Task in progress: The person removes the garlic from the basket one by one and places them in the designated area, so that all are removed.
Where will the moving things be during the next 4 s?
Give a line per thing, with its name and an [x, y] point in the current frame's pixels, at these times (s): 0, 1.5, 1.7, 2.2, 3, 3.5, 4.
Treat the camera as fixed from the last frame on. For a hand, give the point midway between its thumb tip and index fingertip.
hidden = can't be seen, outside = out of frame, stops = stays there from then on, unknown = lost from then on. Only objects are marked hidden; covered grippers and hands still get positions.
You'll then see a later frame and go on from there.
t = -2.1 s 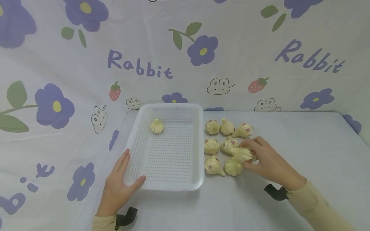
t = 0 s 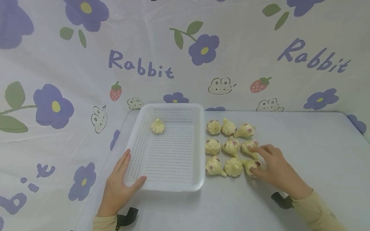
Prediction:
right hand: [247, 156] [197, 137] [191, 137] [178, 133] [165, 131] [161, 130] [160, 130]

